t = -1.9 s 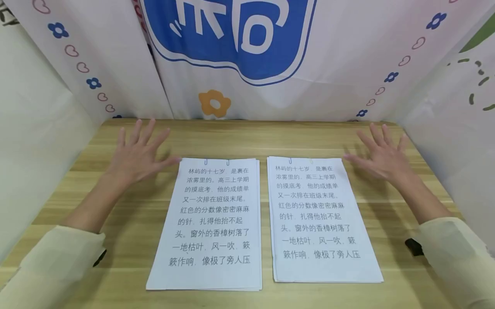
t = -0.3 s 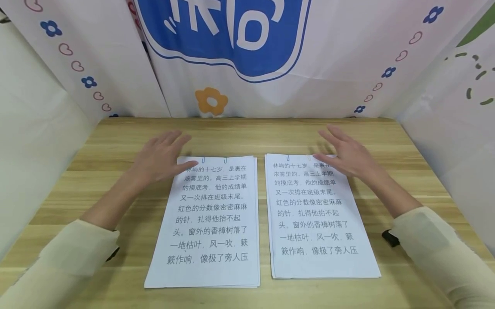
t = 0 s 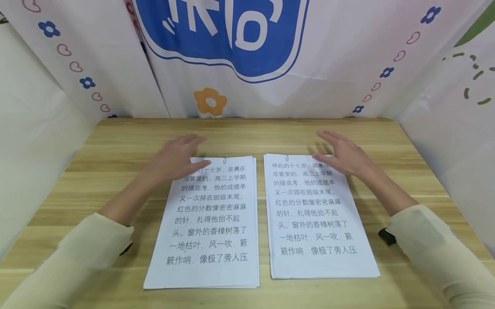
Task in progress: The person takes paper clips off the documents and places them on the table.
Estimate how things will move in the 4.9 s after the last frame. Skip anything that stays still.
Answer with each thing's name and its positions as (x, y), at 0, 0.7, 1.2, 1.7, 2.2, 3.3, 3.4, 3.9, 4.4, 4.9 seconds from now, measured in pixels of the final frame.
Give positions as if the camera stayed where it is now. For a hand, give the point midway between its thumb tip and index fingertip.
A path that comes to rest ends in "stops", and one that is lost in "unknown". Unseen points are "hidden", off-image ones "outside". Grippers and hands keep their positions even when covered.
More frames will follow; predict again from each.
left hand: (202, 150) (235, 152) (246, 151) (256, 150) (264, 152) (269, 155) stops
right hand: (308, 143) (313, 147) (315, 150) (315, 152) (318, 154) (317, 156) (317, 155) (317, 156) (317, 157) (322, 157)

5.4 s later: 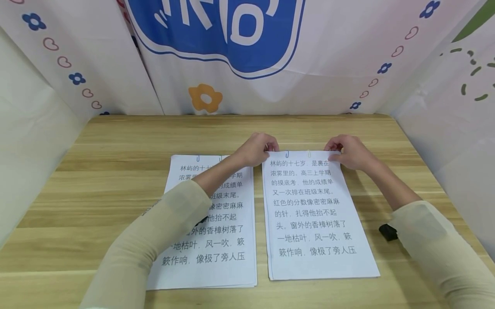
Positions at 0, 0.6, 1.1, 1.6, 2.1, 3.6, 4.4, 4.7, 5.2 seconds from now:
right hand: (320, 155) (321, 153) (320, 152) (308, 149) (304, 148) stops

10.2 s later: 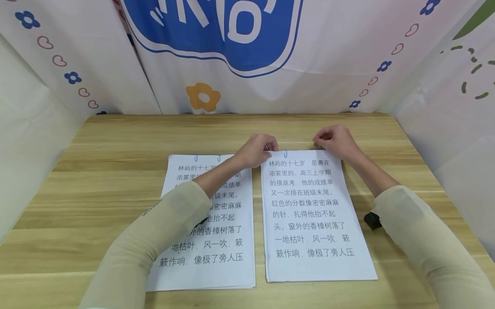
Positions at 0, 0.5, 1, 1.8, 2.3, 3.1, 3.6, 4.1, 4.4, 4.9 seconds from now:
right hand: (308, 140) (307, 139) (306, 140) (306, 141) (306, 141) (303, 139) (294, 142) (282, 149) (279, 149) (279, 151)

